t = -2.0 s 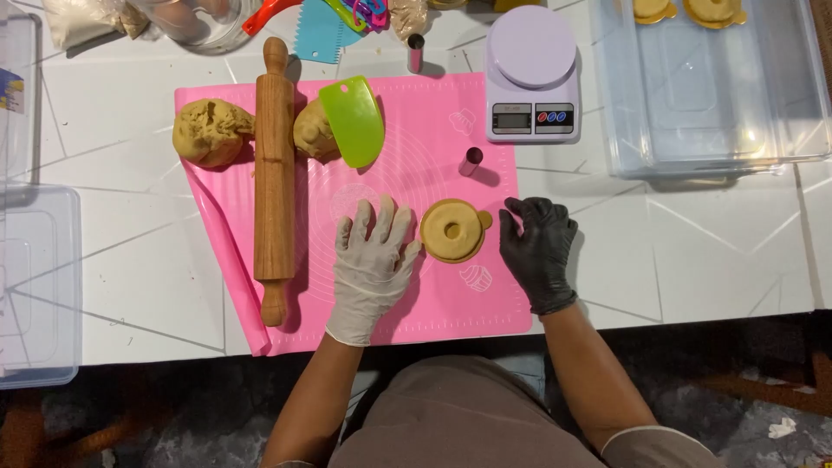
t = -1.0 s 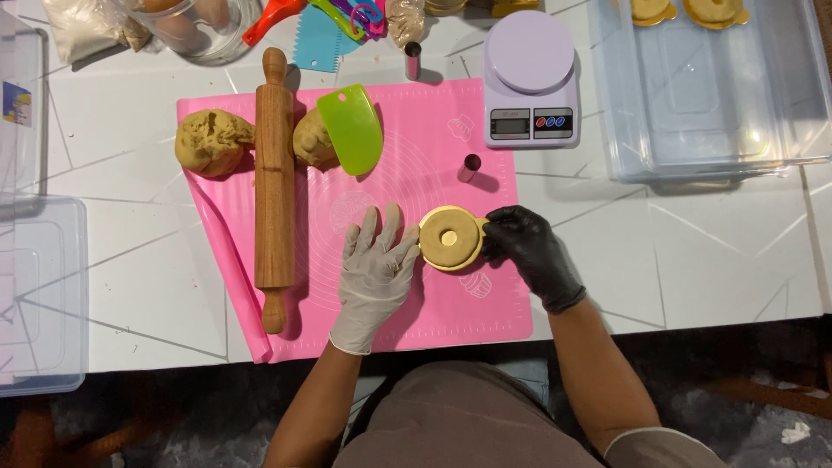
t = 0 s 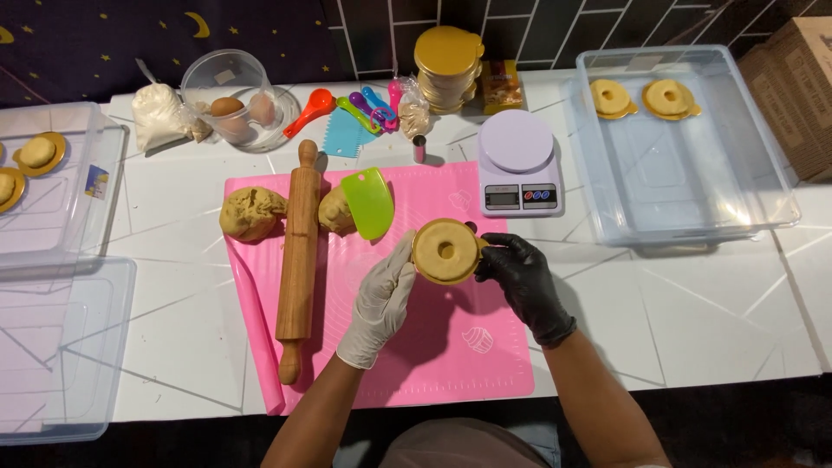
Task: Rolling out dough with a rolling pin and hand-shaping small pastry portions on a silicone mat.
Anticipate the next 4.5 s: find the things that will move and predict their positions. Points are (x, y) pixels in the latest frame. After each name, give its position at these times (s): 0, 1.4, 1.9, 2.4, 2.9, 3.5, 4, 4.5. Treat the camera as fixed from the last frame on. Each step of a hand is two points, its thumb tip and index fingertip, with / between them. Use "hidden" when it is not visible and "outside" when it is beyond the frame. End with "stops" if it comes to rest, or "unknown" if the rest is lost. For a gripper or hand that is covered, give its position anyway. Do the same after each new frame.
dough ring on gold base: (446, 251) (656, 108) (623, 140) (620, 140) stops
left hand: (411, 267)/(413, 238) (403, 267)/(412, 250) (403, 263)/(412, 248) (404, 262)/(412, 247) (404, 260)/(412, 248) (395, 260)/(400, 247) (366, 248)/(348, 230) (369, 250)/(337, 230)
right hand: (484, 251)/(485, 235) (678, 129)/(688, 117) (651, 171)/(649, 156) (667, 167)/(653, 153) (671, 125)/(668, 119) (408, 207)/(401, 169) (395, 187)/(385, 152) (381, 198)/(382, 185)

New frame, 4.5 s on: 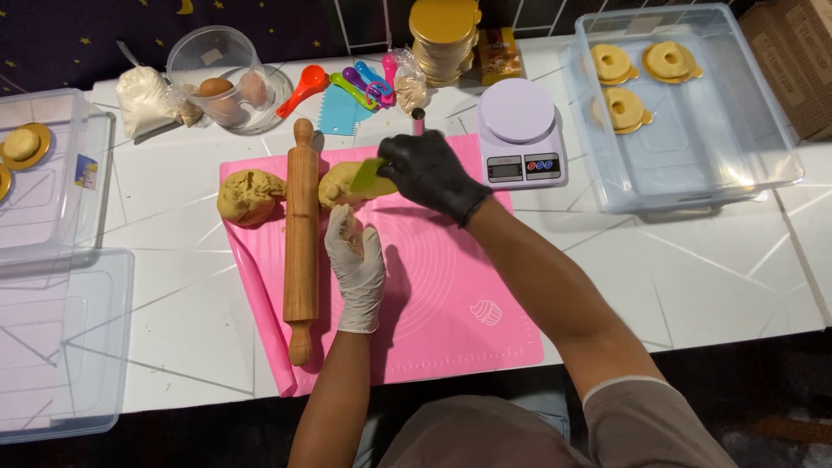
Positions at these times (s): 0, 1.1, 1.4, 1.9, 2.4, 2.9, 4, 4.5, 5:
green plastic dough scraper: (370, 178) (393, 227) (394, 226) (396, 228) (405, 236) (397, 230) (383, 160) (366, 150) (359, 164)
small metal tube cutter: (471, 203) (471, 203) (471, 203) (471, 203) (467, 206) hidden (444, 151) stops
left hand: (371, 228)/(338, 209) (394, 231)/(388, 225) (397, 229)/(390, 225) (399, 228)/(393, 222) (404, 236)/(400, 226) (399, 232)/(394, 226) (353, 198)/(340, 157) (357, 196)/(343, 156) (354, 198)/(347, 161)
right hand: (380, 174)/(381, 160) (518, 196)/(518, 191) (517, 207)/(521, 187) (518, 208)/(521, 194) (465, 213)/(454, 188) (439, 165)/(435, 136) (386, 156)/(386, 148) (365, 153)/(369, 144) (359, 166)/(363, 166)

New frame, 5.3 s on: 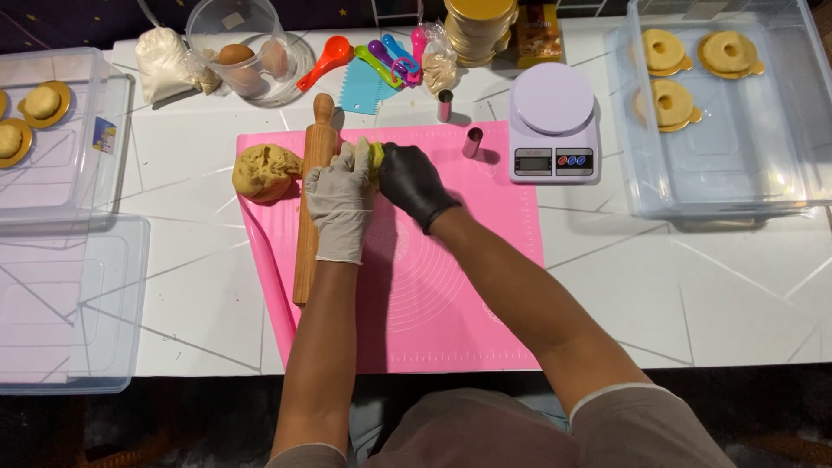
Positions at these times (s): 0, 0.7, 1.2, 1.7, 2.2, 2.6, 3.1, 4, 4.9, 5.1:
green plastic dough scraper: (377, 155) (396, 131) (412, 154) (392, 147) (398, 164) (428, 178) (430, 171) (370, 144) (379, 144) (379, 144)
wedge-shaped dough piece: hidden (401, 173) (410, 187) hidden hidden hidden (430, 200) (430, 200) (563, 105) (559, 106)
left hand: (372, 160)/(364, 149) (373, 151)/(362, 141) (374, 167)/(363, 147) (376, 177)/(365, 147) (377, 177)/(366, 139) (375, 183)/(368, 141) (362, 185)/(356, 136) (357, 197)/(356, 166) (406, 221)/(398, 199) (401, 220)/(395, 200)
right hand: (387, 164)/(387, 160) (398, 130)/(407, 143) (417, 151)/(425, 156) (395, 160)/(397, 164) (402, 177)/(407, 180) (431, 177)/(436, 185) (436, 167)/(441, 155) (387, 159)/(387, 138) (555, 113)/(559, 91) (584, 91)/(578, 74)

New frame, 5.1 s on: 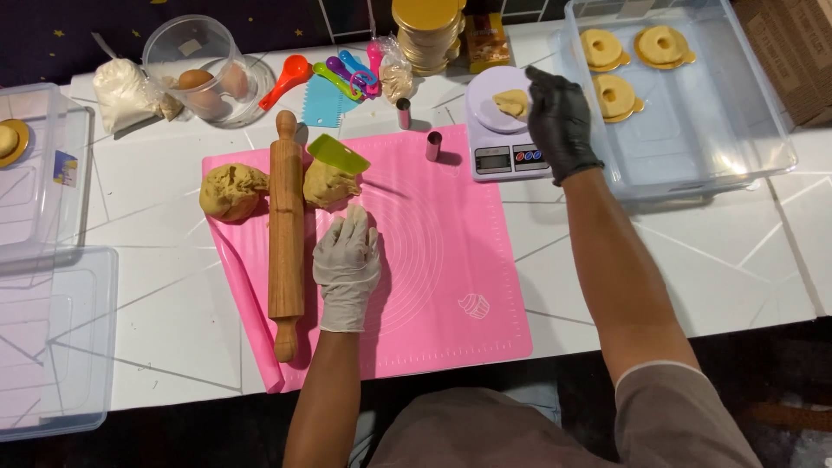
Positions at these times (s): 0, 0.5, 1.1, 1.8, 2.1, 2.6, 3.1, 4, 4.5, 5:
green plastic dough scraper: (338, 153) (338, 153) (360, 152) (358, 155) (355, 150) (350, 141) (345, 132) (343, 147) stops
small dough piece: hidden hidden hidden hidden hidden hidden hidden hidden (357, 175) (436, 133)
left hand: (369, 227)/(361, 207) (328, 230)/(315, 184) (313, 207)/(296, 158) (316, 197)/(296, 152) (321, 195)/(302, 152) (315, 191)/(294, 153) (318, 190)/(299, 156) (322, 185)/(307, 160) (325, 178)/(312, 159) (339, 182)/(313, 158)
right hand: (530, 89)/(523, 73) (359, 170)/(366, 127) (366, 163)/(376, 149) (360, 149)/(360, 147) (339, 164)/(343, 161) (346, 166)/(352, 170) (356, 142)/(363, 143) (352, 149)/(359, 143) (337, 143)/(339, 136) (373, 198)/(384, 193)

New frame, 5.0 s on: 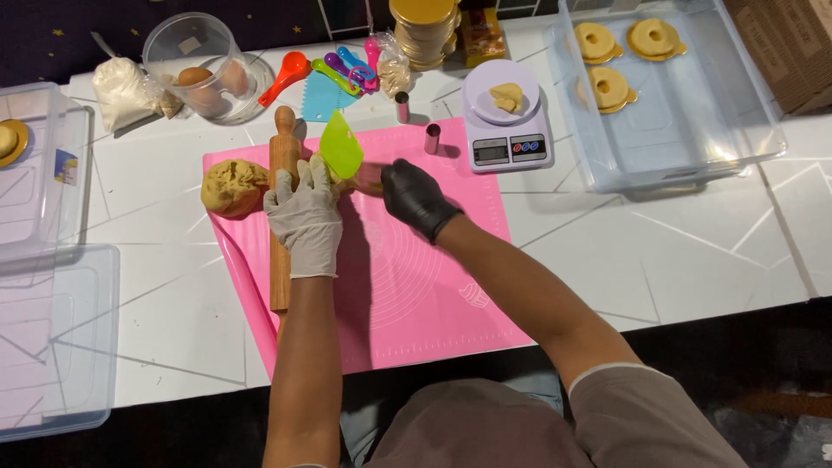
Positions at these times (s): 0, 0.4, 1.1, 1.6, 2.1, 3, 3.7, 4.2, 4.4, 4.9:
green plastic dough scraper: (341, 146) (341, 146) (341, 146) (342, 147) (351, 189) (361, 166) (368, 171) (338, 161) stops
small dough piece: (437, 123) (494, 91) stops
tiny dough scrap: hidden hidden hidden hidden hidden hidden hidden hidden (379, 174) (503, 83)
left hand: (340, 174)/(314, 151) (338, 181)/(317, 152) (333, 185)/(317, 154) (328, 176)/(310, 146) (324, 178)/(308, 149) (318, 177)/(305, 149) (316, 180)/(306, 150) (312, 178)/(304, 147) (312, 181)/(306, 151) (352, 215)/(339, 181)
right hand: (374, 189)/(385, 184) (502, 99)/(502, 97) (416, 198)/(417, 174) (349, 131)/(359, 126) (352, 158)/(363, 129) (372, 138)/(368, 132) (367, 137)/(360, 124) (338, 137)/(338, 101) (379, 167)/(376, 157) (498, 98)/(505, 84)

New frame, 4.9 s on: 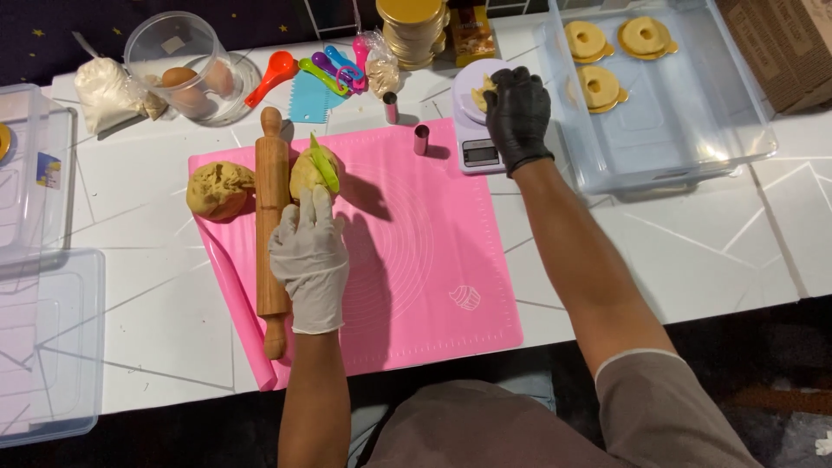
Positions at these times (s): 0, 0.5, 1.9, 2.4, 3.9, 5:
left hand: (336, 221)/(322, 187) (406, 236)/(397, 213) (331, 213)/(323, 190) (339, 212)/(329, 193) (309, 208)/(304, 184) (323, 185)/(309, 169)
right hand: (485, 100)/(491, 86) (429, 236)/(426, 229) (423, 102)/(422, 81) (487, 95)/(479, 88) (316, 177)/(327, 159) (322, 198)/(323, 148)

